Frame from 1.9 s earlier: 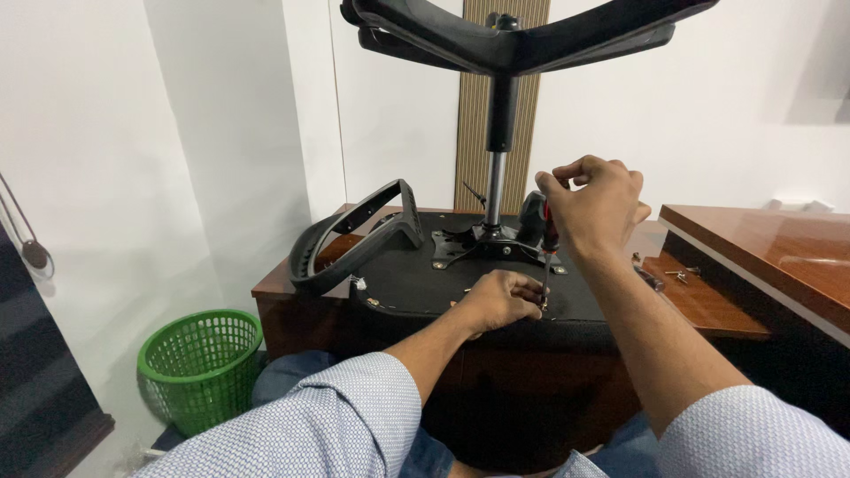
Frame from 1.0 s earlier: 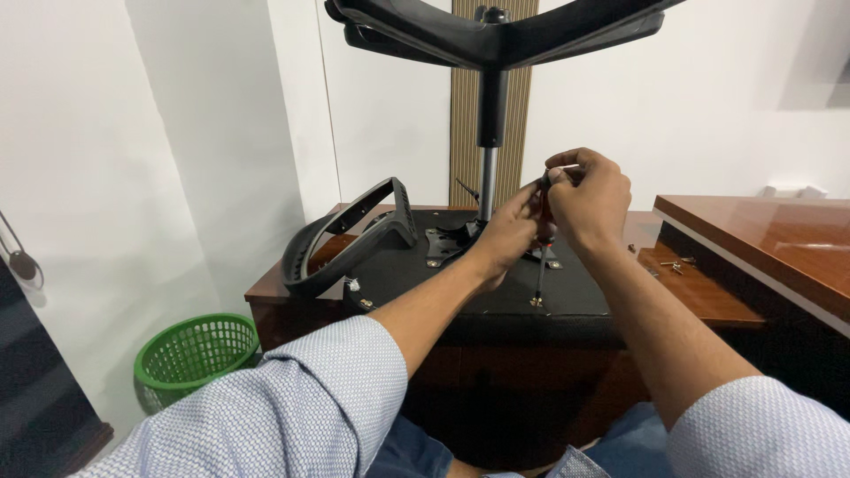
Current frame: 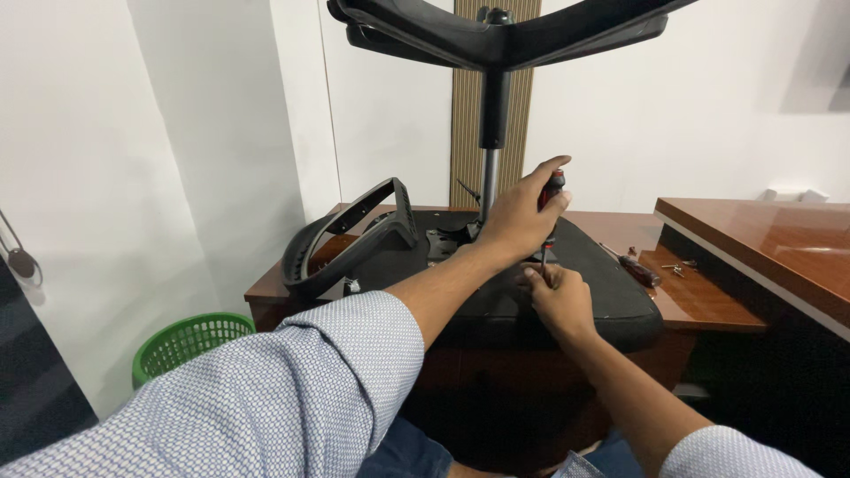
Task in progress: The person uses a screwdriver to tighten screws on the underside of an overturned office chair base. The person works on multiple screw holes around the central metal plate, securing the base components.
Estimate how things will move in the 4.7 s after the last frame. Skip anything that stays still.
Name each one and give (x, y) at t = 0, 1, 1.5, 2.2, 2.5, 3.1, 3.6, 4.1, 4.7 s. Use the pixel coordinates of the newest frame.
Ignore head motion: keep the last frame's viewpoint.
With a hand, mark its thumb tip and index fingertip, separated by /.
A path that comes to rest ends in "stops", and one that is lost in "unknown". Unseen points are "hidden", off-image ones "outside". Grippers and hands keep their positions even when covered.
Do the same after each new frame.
left hand: (571, 197)/(565, 158) (563, 197)/(573, 167) (572, 193)/(568, 162) (558, 177)/(566, 168) (566, 179)/(570, 164) (573, 166)/(573, 162) (574, 171)/(571, 168) (568, 171)/(569, 168) (559, 170)/(561, 167)
right hand: (528, 270)/(524, 267) (533, 279)/(534, 281) (534, 280)/(526, 278) (535, 284)/(535, 282) (525, 286)/(530, 283) (534, 285)/(531, 283) (533, 285)/(535, 285) (530, 285)/(534, 282) (534, 280)/(530, 274)

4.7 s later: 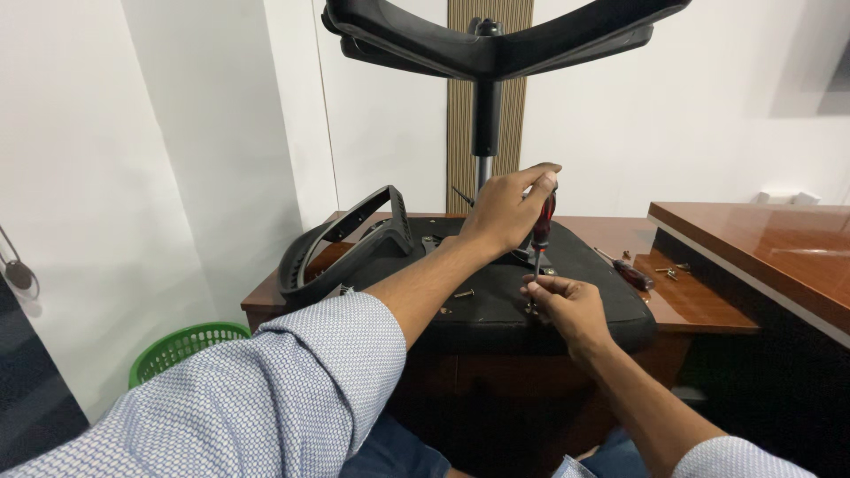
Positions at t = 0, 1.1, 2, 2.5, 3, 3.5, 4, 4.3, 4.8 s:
left hand: (552, 178)/(554, 175) (559, 168)/(564, 162) (549, 194)/(553, 171) (551, 196)/(551, 170) (544, 194)/(552, 164) (576, 219)/(568, 172) (563, 200)/(552, 170) (569, 205)/(555, 178) (564, 213)/(545, 176)

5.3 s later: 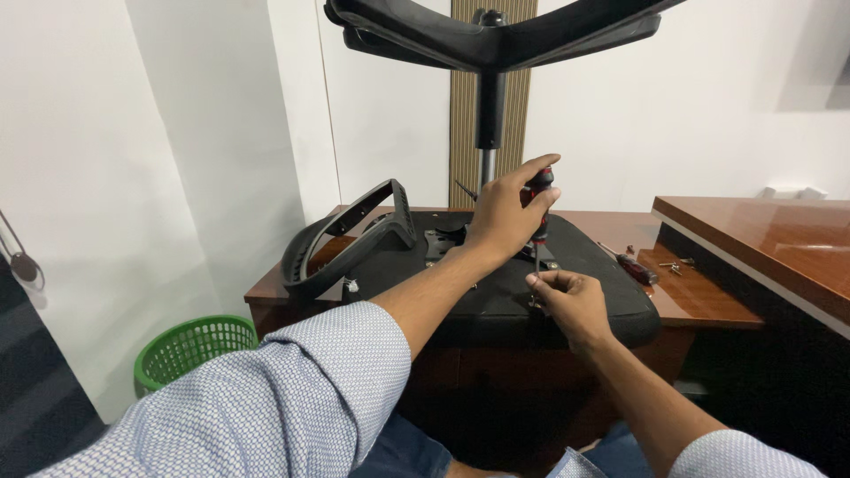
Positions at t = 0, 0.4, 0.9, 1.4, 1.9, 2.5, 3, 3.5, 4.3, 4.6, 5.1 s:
red and black screwdriver: (539, 230) (542, 231) (541, 231) (540, 231) (541, 231) (539, 231) (545, 232) (540, 230) (547, 229) (549, 229) (557, 234)
left hand: (559, 193)/(556, 158) (559, 195)/(558, 157) (571, 212)/(553, 172) (560, 208)/(555, 161) (554, 207)/(556, 150) (544, 209)/(545, 149) (566, 229)/(561, 165) (565, 221)/(558, 142) (552, 240)/(548, 212) (563, 238)/(548, 230) (573, 247)/(565, 231)
right hand: (529, 280)/(530, 285) (530, 279)/(532, 287) (527, 281)/(535, 288) (529, 277)/(529, 283) (532, 280)/(533, 284) (530, 284)/(532, 287) (527, 283)/(533, 289) (530, 278)/(530, 283) (534, 283)/(533, 285) (560, 252)/(575, 238) (553, 184)/(562, 168)

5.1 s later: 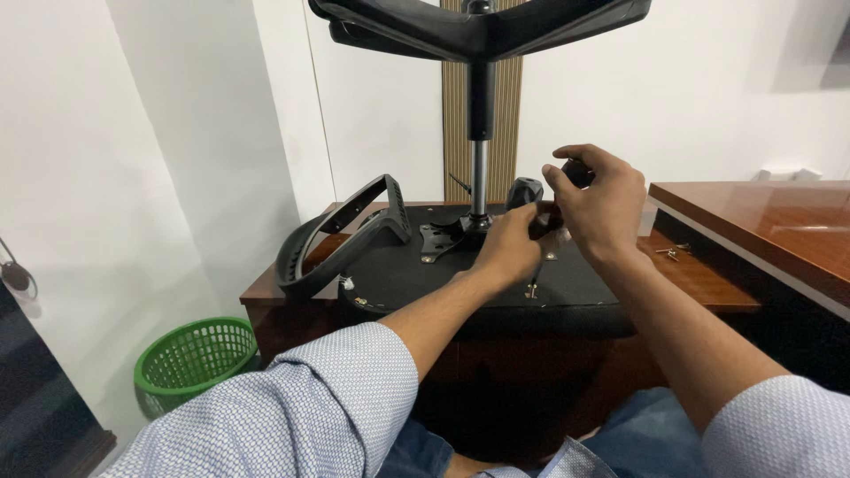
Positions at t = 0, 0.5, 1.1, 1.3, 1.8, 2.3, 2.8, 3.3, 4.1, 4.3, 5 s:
left hand: (570, 236)/(562, 219) (550, 294)/(550, 273) (543, 295)/(543, 287) (542, 294)/(542, 286) (541, 293)/(541, 284) (541, 294)/(542, 285) (543, 292)/(543, 283) (544, 293)/(543, 282) (541, 297)/(541, 284) (541, 295)/(539, 281) (541, 294)/(537, 277)
right hand: (549, 173)/(557, 155) (544, 174)/(569, 166) (548, 171)/(556, 169) (538, 168)/(551, 167) (542, 165)/(559, 167) (559, 170)/(564, 165) (559, 165)/(566, 152) (578, 178)/(590, 176) (581, 173)/(586, 161) (556, 175)/(580, 175) (560, 172)/(573, 170)

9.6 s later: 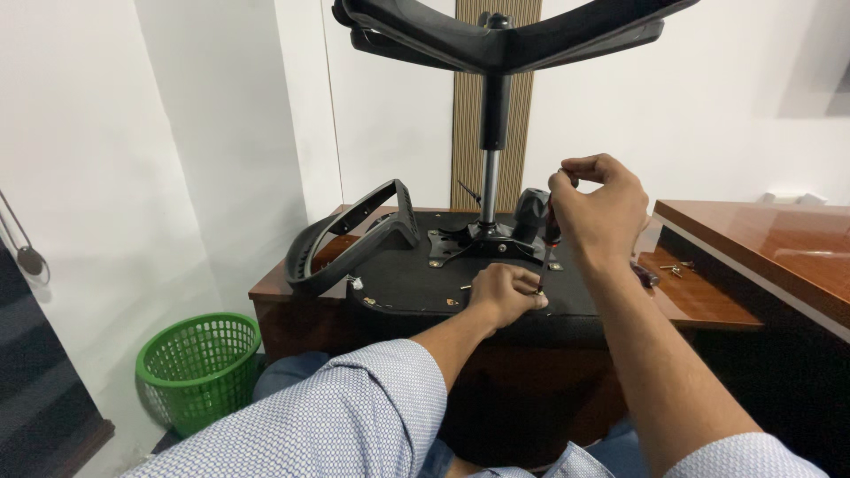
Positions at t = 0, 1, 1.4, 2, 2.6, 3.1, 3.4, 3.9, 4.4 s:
red and black screwdriver: (552, 232) (558, 235) (551, 233) (576, 249) (564, 250) (566, 249) (568, 250) (569, 248) (563, 243)
right hand: (562, 179)/(566, 173) (568, 179)/(573, 168) (549, 181)/(572, 178) (590, 202)/(604, 192) (564, 197)/(573, 190) (568, 200)/(575, 193) (575, 196)/(583, 196) (569, 191)/(587, 198) (575, 200)/(574, 198)

